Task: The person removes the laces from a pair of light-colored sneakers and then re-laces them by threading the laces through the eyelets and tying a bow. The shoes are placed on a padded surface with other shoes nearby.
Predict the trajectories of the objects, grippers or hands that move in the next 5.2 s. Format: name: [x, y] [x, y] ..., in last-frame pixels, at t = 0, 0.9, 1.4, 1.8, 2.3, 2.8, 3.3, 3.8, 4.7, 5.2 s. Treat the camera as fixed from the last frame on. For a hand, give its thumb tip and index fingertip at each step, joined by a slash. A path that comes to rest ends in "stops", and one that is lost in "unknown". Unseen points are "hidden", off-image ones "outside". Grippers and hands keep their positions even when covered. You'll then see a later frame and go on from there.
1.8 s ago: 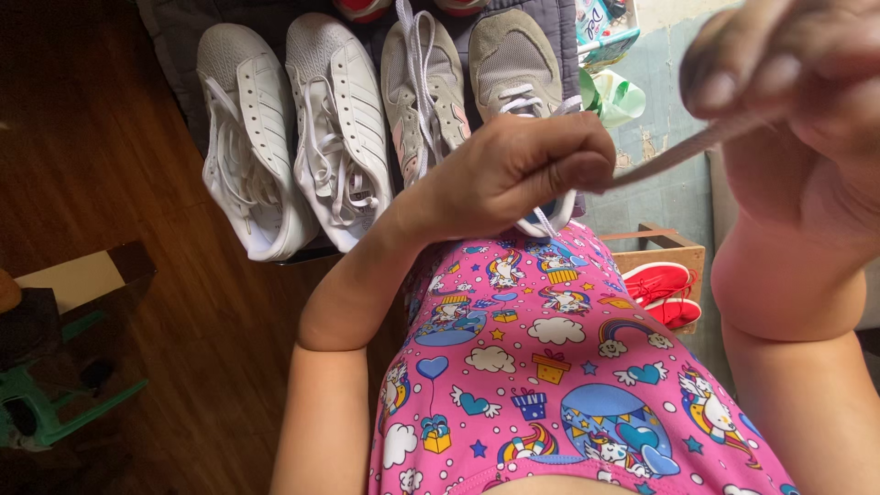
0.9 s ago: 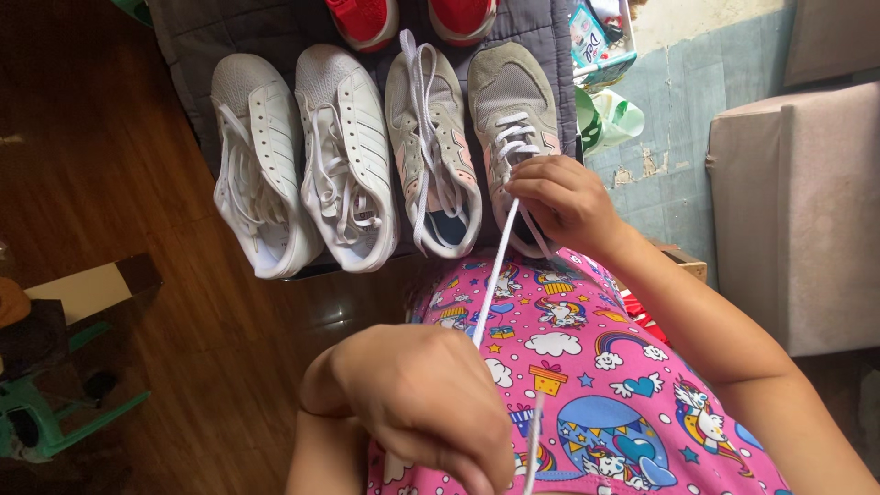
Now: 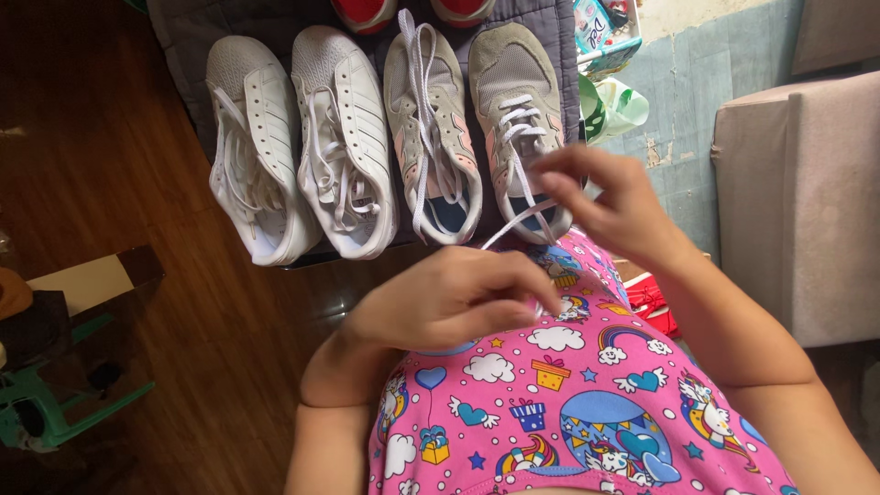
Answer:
white shoelace: [520, 217] [504, 147] [509, 143] [511, 143] [516, 143] [517, 148] [576, 192] [576, 226] [546, 156] [595, 148]
left hand: [526, 322]/[544, 308] [462, 167]/[467, 146] [482, 150]/[477, 145] [493, 157]/[478, 152] [502, 162]/[488, 156] [519, 184]/[506, 137] [508, 183]/[495, 149] [505, 183]/[496, 160] [510, 185]/[511, 151] [510, 186]/[510, 131]
right hand: [541, 177]/[537, 161] [527, 161]/[527, 153] [525, 162]/[523, 153] [525, 165]/[522, 154] [525, 167]/[520, 157] [538, 193]/[542, 184] [802, 216]/[781, 224] [619, 275]/[613, 271] [600, 157]/[607, 157] unknown

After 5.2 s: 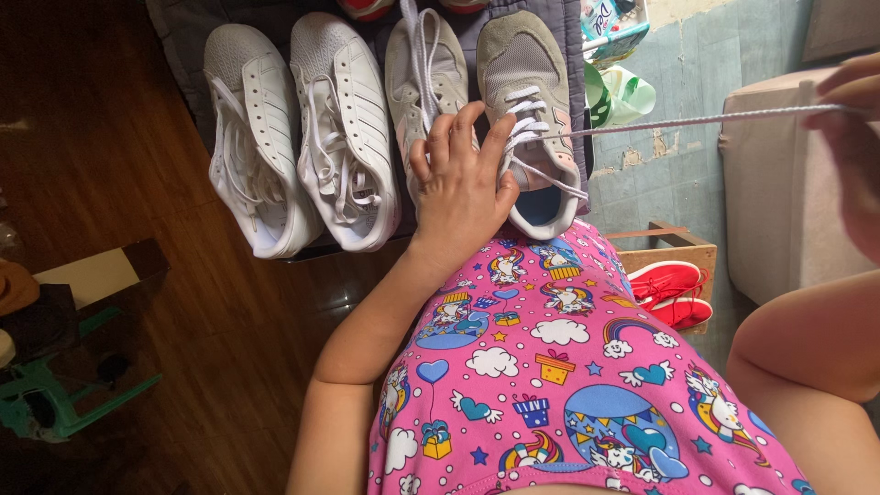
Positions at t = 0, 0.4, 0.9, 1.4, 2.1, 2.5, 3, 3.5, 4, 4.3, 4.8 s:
grey sneaker with pink logo: [529, 121] [532, 118] [535, 125] [535, 125] [535, 125] [535, 125] [535, 125] [520, 114] [512, 111] [525, 117] [511, 123]
white shoelace: [596, 138] [648, 131] [727, 119] [662, 25] [700, 94] [563, 93] [520, 109] [525, 103] [522, 103] [550, 160] [508, 181]
left hand: [510, 177]/[510, 120] [532, 154]/[533, 137] [673, 87]/[627, 131] [629, 77]/[647, 87] [688, 111]/[670, 115] [584, 93]/[604, 32] [506, 162]/[493, 147] [537, 142]/[522, 131] [537, 161]/[529, 155] [504, 324]/[497, 314] [366, 342]/[376, 366]

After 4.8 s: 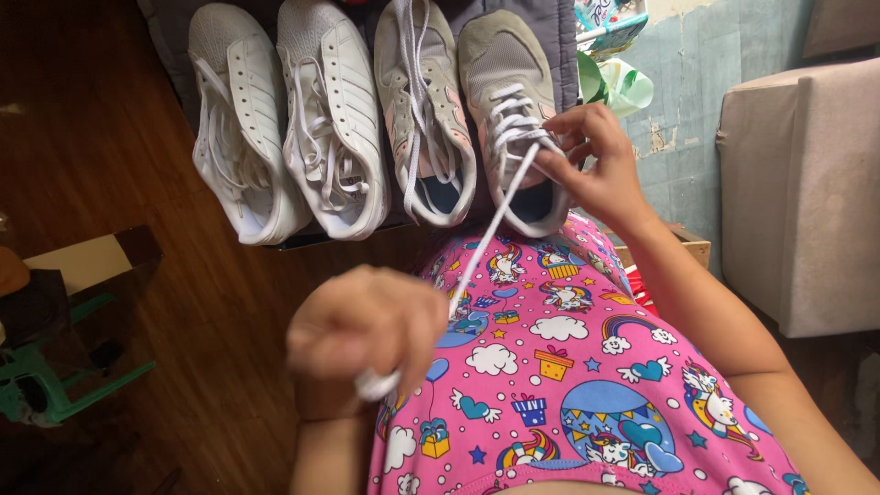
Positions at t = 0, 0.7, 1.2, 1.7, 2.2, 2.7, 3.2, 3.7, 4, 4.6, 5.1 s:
grey sneaker with pink logo: [514, 121] [552, 95] [550, 94] [549, 98] [543, 98] [547, 84] [569, 71] [540, 104] [535, 101] [522, 79] [518, 87]
white shoelace: [513, 186] [555, 112] [563, 100] [558, 99] [545, 113] [546, 112] [546, 112] [546, 112] [546, 112] [519, 88] [552, 121]
left hand: [364, 348]/[374, 371] [504, 131]/[519, 106] [556, 143]/[544, 118] [554, 148]/[545, 148] [536, 215]/[524, 209] [516, 162]/[507, 133] [501, 155]/[496, 150] [506, 160]/[512, 91] [500, 159]/[503, 104] [502, 180]/[484, 159] [502, 158]/[482, 128]
right hand: [549, 154]/[552, 130] [587, 89]/[593, 84] [581, 101]/[590, 92] [577, 100]/[593, 102] [573, 142]/[577, 111] [575, 138]/[589, 125] [593, 142]/[619, 126] [566, 143]/[556, 101] [566, 148]/[558, 111] [537, 141]/[525, 132] [651, 202]/[644, 189]

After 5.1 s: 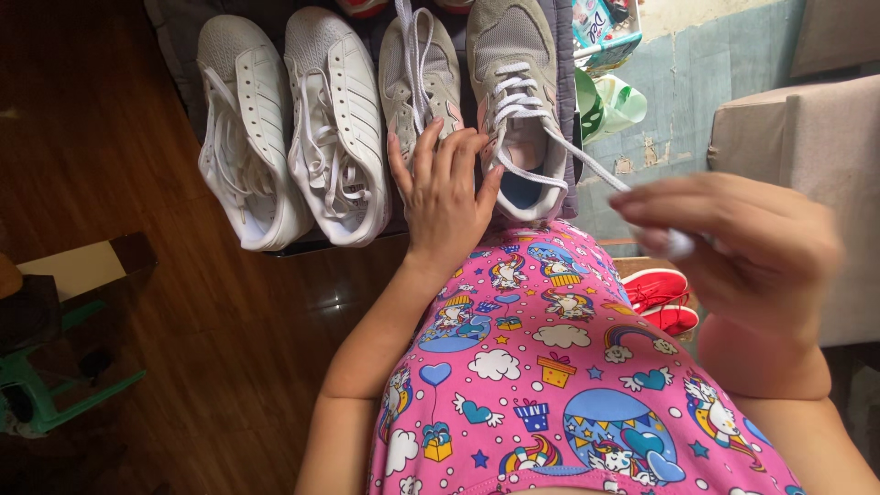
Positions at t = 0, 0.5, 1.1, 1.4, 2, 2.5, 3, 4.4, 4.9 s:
white shoelace: [557, 138] [530, 133] [507, 113] [508, 112] [512, 115] [510, 118] [459, 127] [503, 153] [505, 146]
left hand: [500, 171]/[481, 141] [494, 148]/[481, 140] [492, 147]/[479, 145] [496, 149]/[480, 148] [498, 154]/[483, 153] [491, 145]/[488, 131] [333, 105]/[347, 103] [436, 196]/[442, 194] [448, 181]/[450, 172]
right hand: [647, 215]/[640, 203] [571, 162]/[572, 151] [518, 138]/[521, 135] [517, 136]/[532, 138] [515, 142]/[535, 149] [509, 147]/[526, 146] [523, 152]/[525, 138] [546, 132]/[549, 128] [536, 142]/[541, 139]

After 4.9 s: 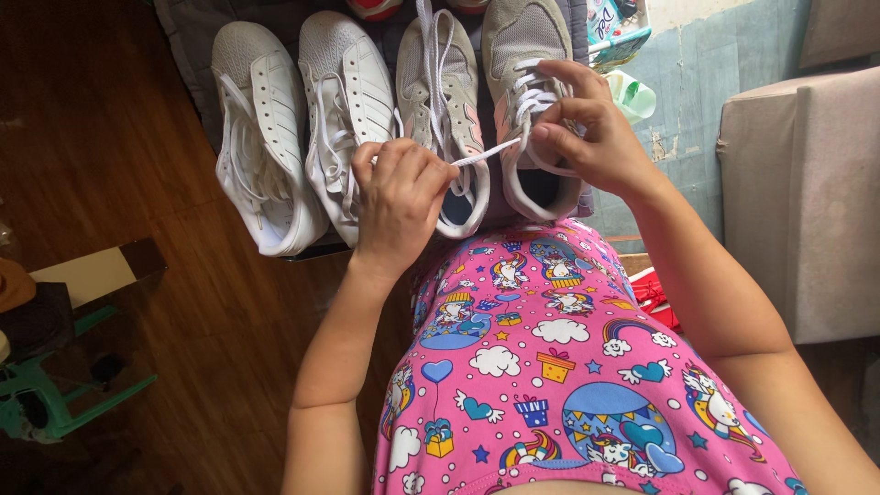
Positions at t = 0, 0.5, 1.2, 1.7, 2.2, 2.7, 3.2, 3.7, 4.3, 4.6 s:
grey sneaker with pink logo: [531, 102] [529, 103] [532, 105] [527, 106] [524, 113] [533, 110] [533, 110] [533, 110] [533, 110] [513, 106]
white shoelace: [502, 144] [487, 146] [530, 140] [530, 140] [527, 150] [611, 238] [709, 220] [793, 313] [523, 145] [510, 129]
left hand: [448, 180]/[450, 171] [408, 170]/[413, 168] [527, 179]/[529, 148] [479, 132]/[508, 103] [498, 188]/[485, 155] [543, 152]/[551, 143] [601, 185]/[577, 199] [712, 326]/[668, 301] [534, 190]/[529, 189] [533, 158]/[519, 166]
right hand: [536, 139]/[540, 136] [522, 145]/[527, 136] [554, 205]/[562, 198] [513, 233]/[526, 203] [534, 208]/[527, 192] [606, 289]/[603, 270] [853, 261]/[816, 243] [714, 257]/[734, 239] [573, 171]/[582, 137] [557, 138]/[556, 120]

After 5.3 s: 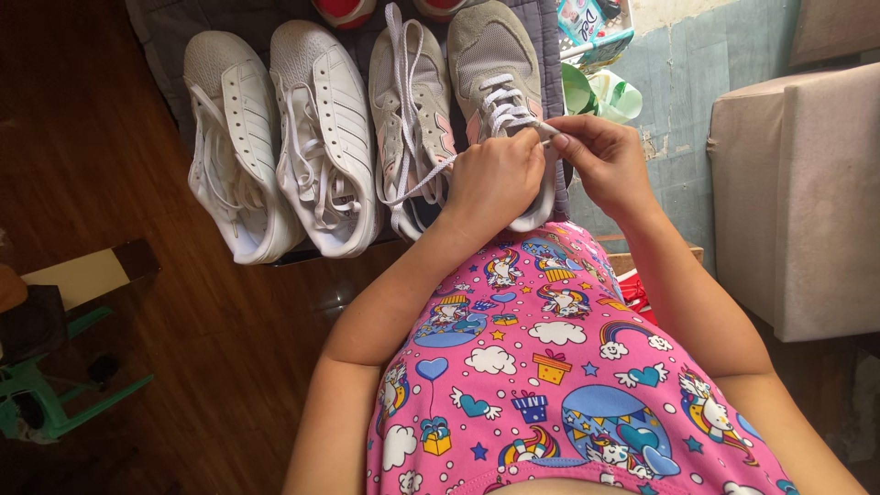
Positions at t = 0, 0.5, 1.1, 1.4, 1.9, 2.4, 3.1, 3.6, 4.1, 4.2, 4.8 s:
grey sneaker with pink logo: [503, 110] [500, 110] [504, 111] [507, 111] [505, 109] [491, 121] [547, 87] [504, 96] [509, 110] [507, 114] [522, 108]
white shoelace: [503, 117] [503, 124] [568, 127] [548, 124] [510, 120] [511, 160] stops
left hand: [540, 146]/[529, 153] [545, 156]/[533, 165] [531, 182]/[529, 143] [514, 196]/[492, 160] [491, 165]/[471, 151] [475, 177]/[460, 168] [512, 249]/[515, 183] [465, 167]/[499, 159] [507, 221]/[534, 170] [504, 233]/[530, 177] [524, 233]/[545, 187]
right hand: [557, 139]/[549, 124] [558, 142]/[549, 133] [698, 69]/[689, 74] unknown

